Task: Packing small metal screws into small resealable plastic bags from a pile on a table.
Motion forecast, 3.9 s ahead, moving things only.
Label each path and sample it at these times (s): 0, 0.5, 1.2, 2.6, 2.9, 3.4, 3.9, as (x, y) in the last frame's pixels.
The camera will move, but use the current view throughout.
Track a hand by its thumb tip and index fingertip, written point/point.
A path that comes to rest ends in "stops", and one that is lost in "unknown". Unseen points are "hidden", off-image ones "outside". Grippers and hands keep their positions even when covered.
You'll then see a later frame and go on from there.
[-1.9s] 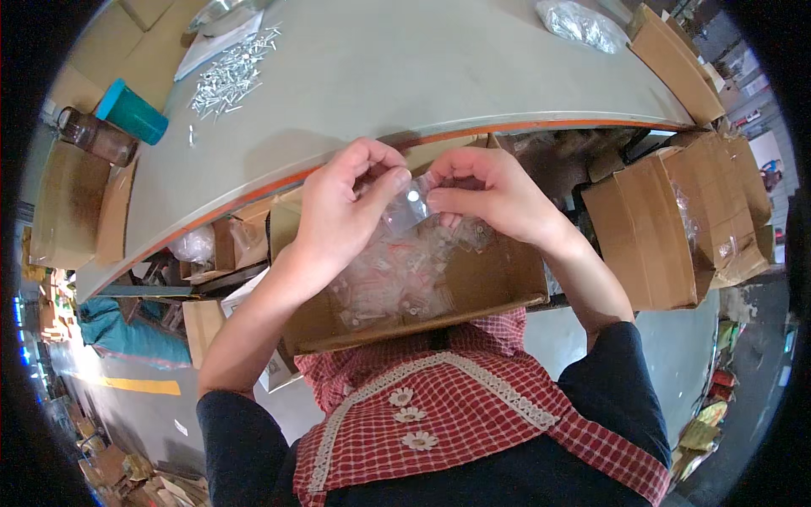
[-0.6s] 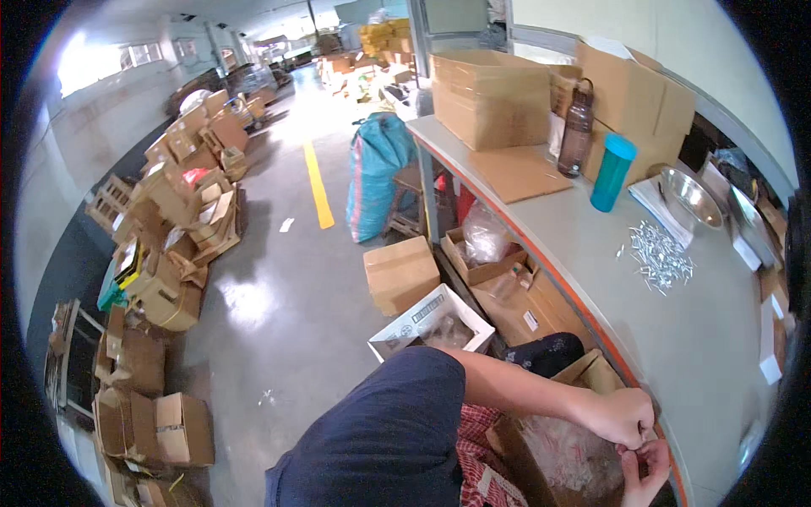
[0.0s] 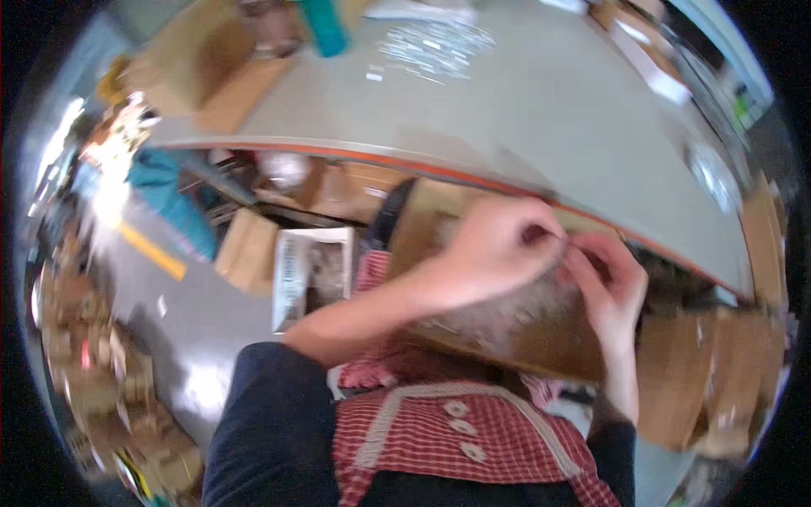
small clear resealable plastic bag: (563, 253) (562, 256) (558, 265) (560, 273) (558, 271) (555, 267) (572, 262)
left hand: (561, 244)/(560, 240) (557, 251)/(558, 247) (547, 262)/(549, 257) (553, 272)/(548, 273) (553, 270)/(546, 268) (550, 260)/(544, 262) (576, 244)/(582, 239)
right hand: (576, 257)/(576, 247) (575, 262)/(573, 249) (570, 274)/(574, 260) (567, 288)/(574, 259) (570, 282)/(571, 254) (573, 288)/(574, 274) (587, 276)/(595, 265)

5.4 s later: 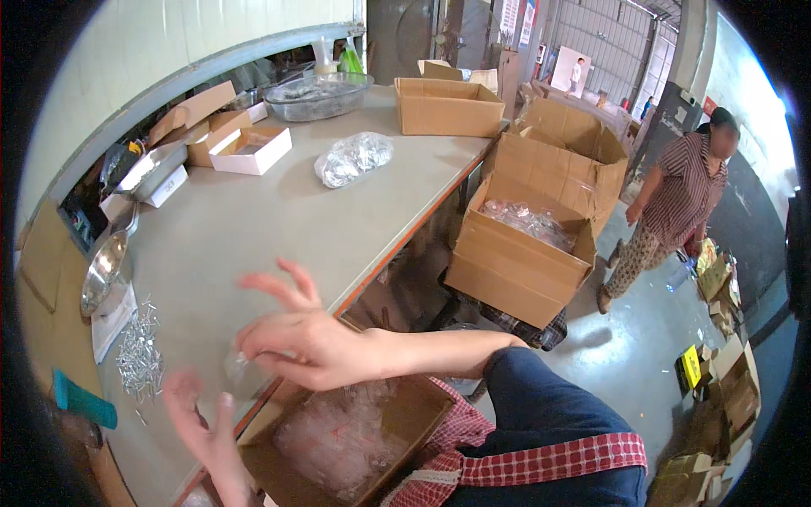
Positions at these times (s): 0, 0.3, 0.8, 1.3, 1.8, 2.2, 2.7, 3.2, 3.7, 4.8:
small clear resealable plastic bag: (236, 364) (197, 385) (207, 377) (211, 370) (206, 369) (206, 367) (203, 367) (208, 365) (211, 367) (216, 374)
few small silver screws: hidden hidden hidden (184, 317) (191, 306) (184, 326) (188, 374) (192, 370) (177, 372) hidden
left hand: (215, 392)/(189, 376) (215, 379)/(206, 375) (221, 354)/(212, 374) (218, 354)/(211, 369) (214, 353)/(211, 366) (215, 354)/(212, 367) (213, 359)/(207, 352) (215, 363)/(211, 362) (226, 358)/(214, 361) (222, 363)/(210, 366)
right hand: (266, 365)/(264, 362) (216, 395)/(211, 393) (163, 315)/(152, 293) (192, 313)/(177, 312) (190, 305)/(184, 300) (188, 326)/(177, 319) (189, 362)/(173, 363) (202, 367)/(197, 362) (187, 374)/(184, 369) (207, 380)/(196, 373)

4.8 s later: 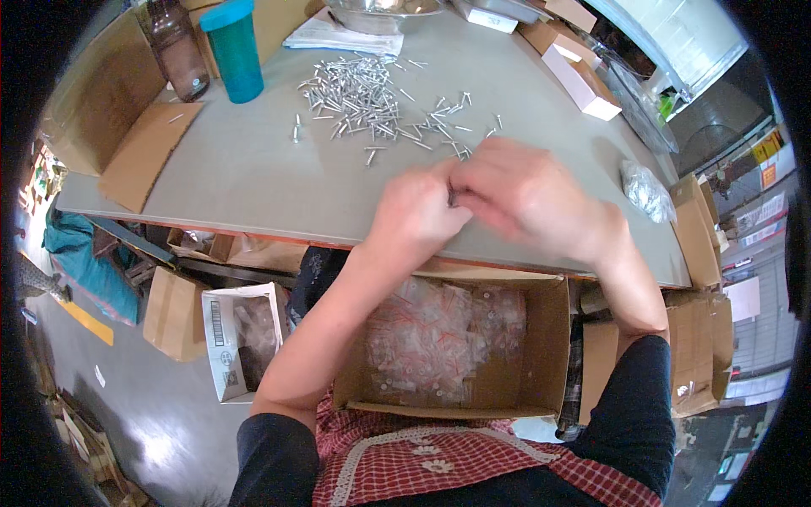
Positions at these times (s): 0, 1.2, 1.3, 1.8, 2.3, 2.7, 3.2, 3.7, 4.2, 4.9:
small clear resealable plastic bag: (452, 196) (501, 163) (505, 160) (464, 243) (443, 241) (433, 260) (449, 286) (514, 285) hidden hidden
few small silver screws: hidden hidden (518, 146) (467, 244) (449, 257) (437, 266) (450, 293) (509, 293) hidden hidden
left hand: (475, 198)/(455, 184) (520, 144)/(486, 138) (525, 198)/(491, 183) (509, 284)/(492, 244) (474, 265)/(451, 247) (431, 243)/(417, 235) (434, 253)/(425, 255) (510, 257)/(501, 260) (438, 299)/(445, 275) (464, 303)/(456, 294)
right hand: (473, 201)/(473, 184) (540, 116)/(533, 100) (530, 153)/(527, 131) (502, 250)/(500, 234) (471, 250)/(473, 236) (451, 248)/(448, 240) (487, 274)/(489, 271) (514, 310)/(503, 286) (660, 331)/(659, 320) (533, 296)/(526, 277)

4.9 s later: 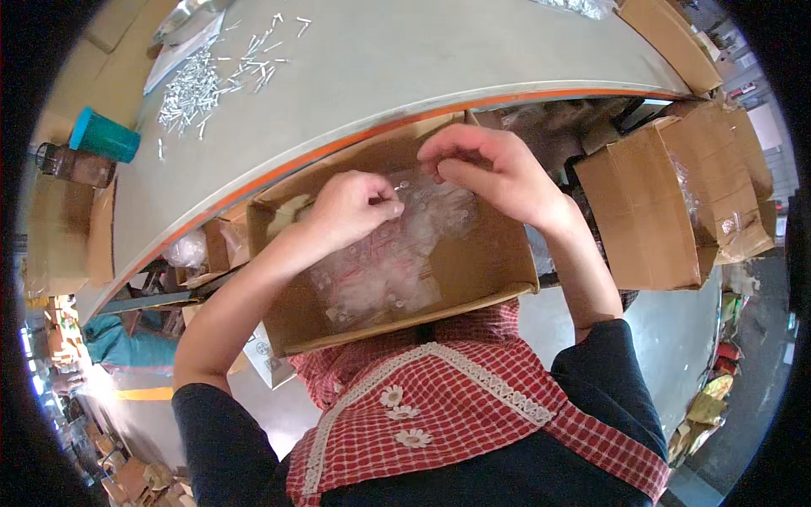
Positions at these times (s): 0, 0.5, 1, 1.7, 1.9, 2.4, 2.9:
small clear resealable plastic bag: (403, 189) (385, 200) (380, 193) (395, 197) (407, 195) (378, 173) (388, 171)
left hand: (395, 210)/(387, 204) (373, 193)/(366, 189) (377, 210)/(367, 180) (377, 182)/(374, 165) (397, 205)/(391, 193) (379, 164)/(376, 165) (384, 179)/(382, 168)
right hand: (446, 170)/(430, 151) (413, 200)/(405, 187) (410, 185)/(408, 166) (416, 216)/(435, 212) (413, 221)/(431, 214) (390, 185)/(394, 156) (403, 188)/(394, 168)

